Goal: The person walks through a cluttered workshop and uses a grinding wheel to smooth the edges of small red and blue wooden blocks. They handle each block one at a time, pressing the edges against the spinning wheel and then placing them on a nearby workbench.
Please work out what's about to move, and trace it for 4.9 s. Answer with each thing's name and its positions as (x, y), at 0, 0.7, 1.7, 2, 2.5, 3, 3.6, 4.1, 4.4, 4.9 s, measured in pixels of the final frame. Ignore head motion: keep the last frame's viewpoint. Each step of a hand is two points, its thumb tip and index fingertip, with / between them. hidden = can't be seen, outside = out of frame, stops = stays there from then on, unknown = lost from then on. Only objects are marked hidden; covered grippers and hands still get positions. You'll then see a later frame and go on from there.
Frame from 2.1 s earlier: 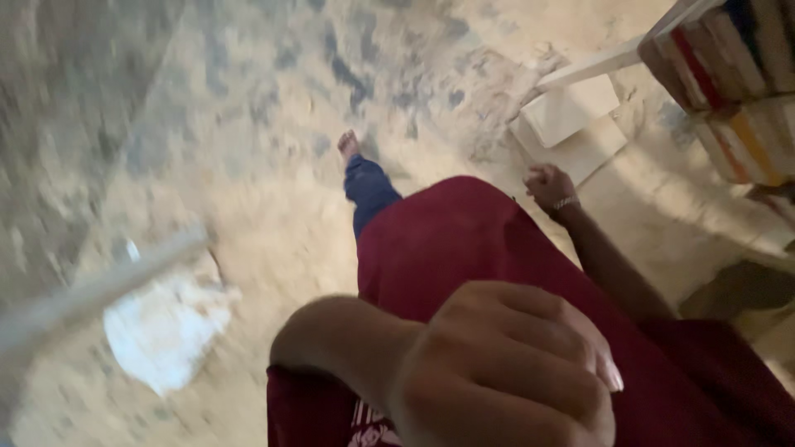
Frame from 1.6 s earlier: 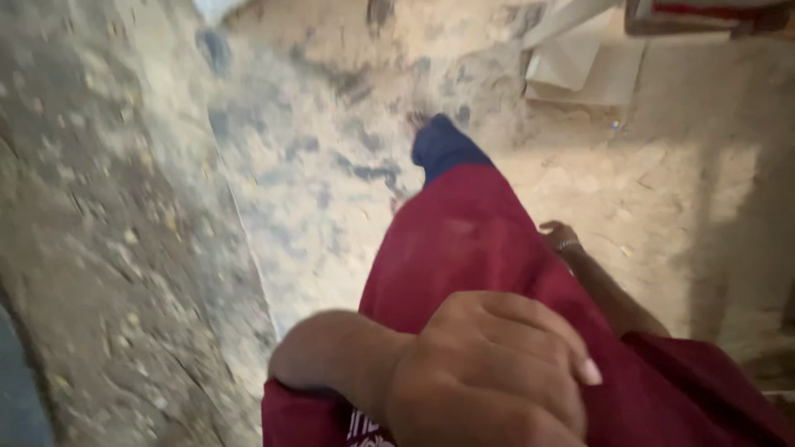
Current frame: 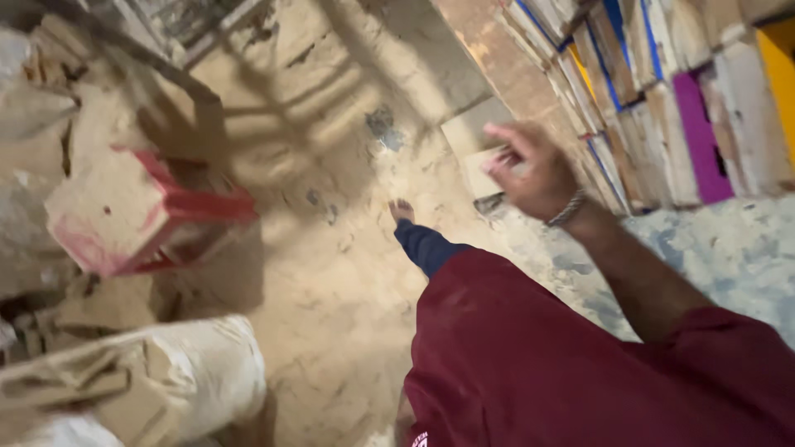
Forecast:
left hand: (379, 341)/(387, 337) (286, 202)/(287, 205) (120, 4)/outside outside outside outside outside outside outside outside
right hand: (490, 162)/(492, 128) outside outside outside outside outside outside outside outside outside

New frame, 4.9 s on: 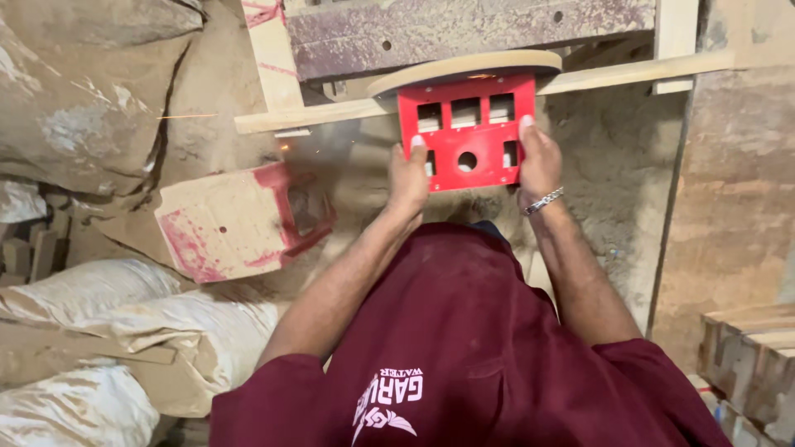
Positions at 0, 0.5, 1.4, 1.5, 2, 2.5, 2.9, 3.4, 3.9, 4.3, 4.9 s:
red-faced wooden block with cutouts: (467, 133) (582, 114) (434, 157) (421, 144) (432, 144) (515, 130) (613, 179) (457, 182) (431, 143) (537, 130) (475, 230)
left hand: (418, 139)/(423, 135) (530, 117)/(518, 127) (390, 157)/(400, 155) (379, 148)/(394, 151) (397, 139)/(409, 143) (476, 128)/(479, 134) (549, 194)/(543, 160) (418, 188)/(423, 177) (398, 145)/(409, 144) (500, 126)/(500, 131) (429, 228)/(437, 208)
right hand: (530, 119)/(509, 124) (650, 104)/(626, 108) (477, 159)/(459, 156) (465, 142)/(446, 145) (482, 141)/(466, 149) (567, 125)/(545, 132) (652, 187)/(648, 158) (506, 185)/(494, 174) (479, 137)/(464, 143) (589, 121)/(565, 128) (526, 200)/(532, 165)

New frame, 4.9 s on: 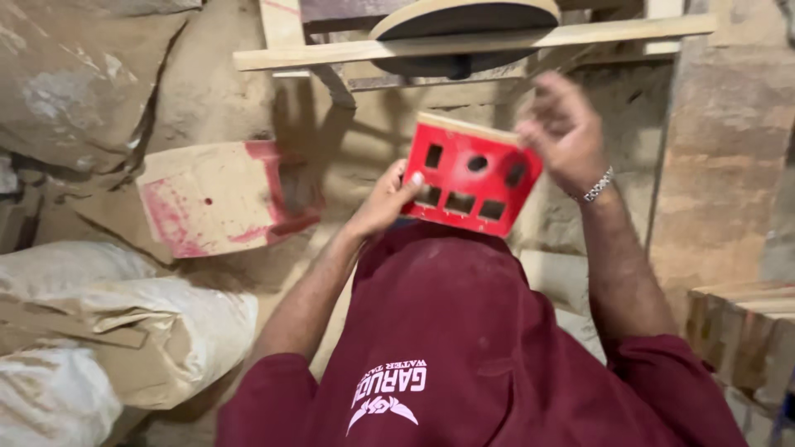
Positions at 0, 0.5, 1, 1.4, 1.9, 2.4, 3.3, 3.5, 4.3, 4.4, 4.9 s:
red-faced wooden block with cutouts: (470, 178) (394, 86) (425, 87) (500, 79) (595, 71) (508, 149) (492, 80) (544, 72) (452, 115) (438, 102) (429, 102)
left hand: (423, 172)/(431, 158) (344, 93)/(363, 104) (380, 92)/(392, 101) (456, 82)/(451, 99) (544, 94)/(533, 93) (442, 183)/(436, 150) (446, 86)/(443, 96) (494, 82)/(490, 97) (417, 132)/(416, 126) (399, 115)/(406, 117) (387, 104)/(398, 119)
right hand: (522, 133)/(529, 102) (450, 72)/(431, 82) (484, 72)/(465, 85) (562, 60)/(541, 70) (666, 73)/(634, 63) (573, 166)/(570, 117) (553, 66)/(536, 77) (610, 54)/(589, 64) (496, 113)/(476, 103) (485, 102)/(461, 102) (470, 91)/(452, 105)

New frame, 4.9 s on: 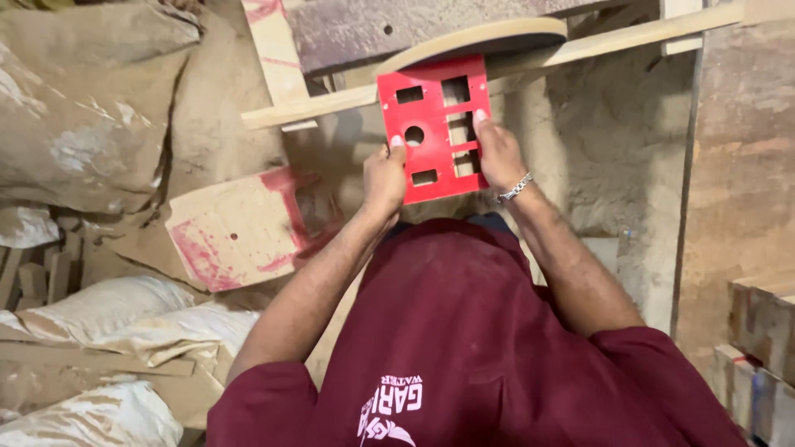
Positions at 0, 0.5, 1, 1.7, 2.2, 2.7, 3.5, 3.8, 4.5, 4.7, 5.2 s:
red-faced wooden block with cutouts: (436, 129) (503, 113) (620, 93) (448, 134) (475, 119) (621, 139) (753, 163) (758, 151) stops
blue-faced wooden block with cutouts: hidden hidden hidden hidden hidden hidden outside outside outside (794, 263) (532, 194)
left hand: (395, 138)/(407, 149) (463, 122)/(470, 134) (574, 118)/(560, 119) (416, 150)/(425, 151) (442, 133)/(447, 141) (562, 157)/(560, 128) (684, 159)/(674, 142) (578, 200)/(571, 194) (580, 267)/(594, 242) (616, 300)/(658, 253) (483, 246)/(488, 202)
right hand: (477, 114)/(460, 127) (555, 99)/(532, 106) (678, 96)/(643, 101) (498, 123)/(478, 128) (524, 105)/(506, 118) (657, 153)/(664, 123) (742, 187)/(741, 182) (733, 166)/(767, 190) unknown

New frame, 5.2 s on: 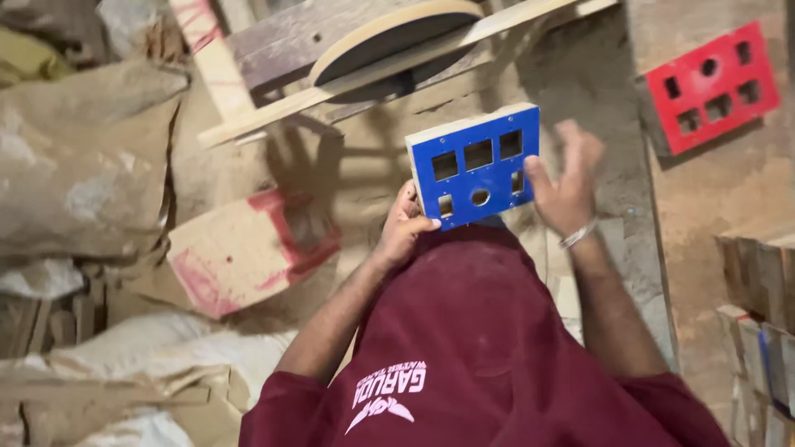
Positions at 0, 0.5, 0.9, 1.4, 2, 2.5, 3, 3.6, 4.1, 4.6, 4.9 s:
blue-faced wooden block with cutouts: (478, 168) (361, 120) (359, 117) (466, 89) (525, 137) (377, 118) (405, 112) (526, 59) (453, 171) (376, 129) (373, 133)
left hand: (434, 223)/(433, 180) (314, 139)/(335, 139) (314, 133)/(331, 140) (418, 105)/(421, 113) (465, 184)/(457, 153) (325, 137)/(346, 137) (358, 123)/(372, 131) (471, 77)/(477, 98) (421, 189)/(422, 172) (331, 140)/(351, 141) (334, 138)/(351, 142)
right hand: (523, 160)/(547, 136) (406, 95)/(406, 110) (402, 91)/(401, 108) (512, 56)/(506, 74) (595, 135)/(586, 98) (422, 88)/(408, 102) (452, 76)/(445, 91) (577, 21)/(566, 50) (472, 135)/(478, 92) (398, 102)/(391, 114) (397, 97)/(390, 113)

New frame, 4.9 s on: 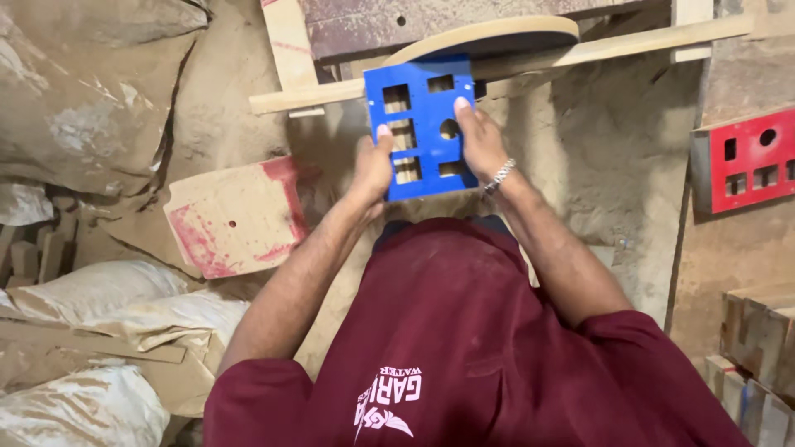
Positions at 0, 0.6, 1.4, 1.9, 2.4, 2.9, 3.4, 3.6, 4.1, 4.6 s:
blue-faced wooden block with cutouts: (424, 128) (523, 110) (561, 190) (446, 128) (439, 124) (524, 114) (634, 130) (609, 180) (563, 226) (554, 199)
left hand: (389, 127)/(402, 134) (484, 107)/(473, 118) (504, 225)/(493, 186) (401, 132)/(418, 137) (402, 129)/(409, 132) (484, 113)/(476, 123) (573, 150)/(559, 121) (537, 228)/(526, 186) (490, 247)/(480, 212) (480, 230)/(470, 188)
right hand: (466, 100)/(449, 113) (571, 83)/(548, 97) (595, 207)/(592, 162) (488, 114)/(469, 122) (481, 104)/(463, 112) (573, 91)/(552, 105) (679, 122)/(666, 101) (639, 199)/(653, 166) (600, 253)/(595, 193) (584, 224)/(573, 179)

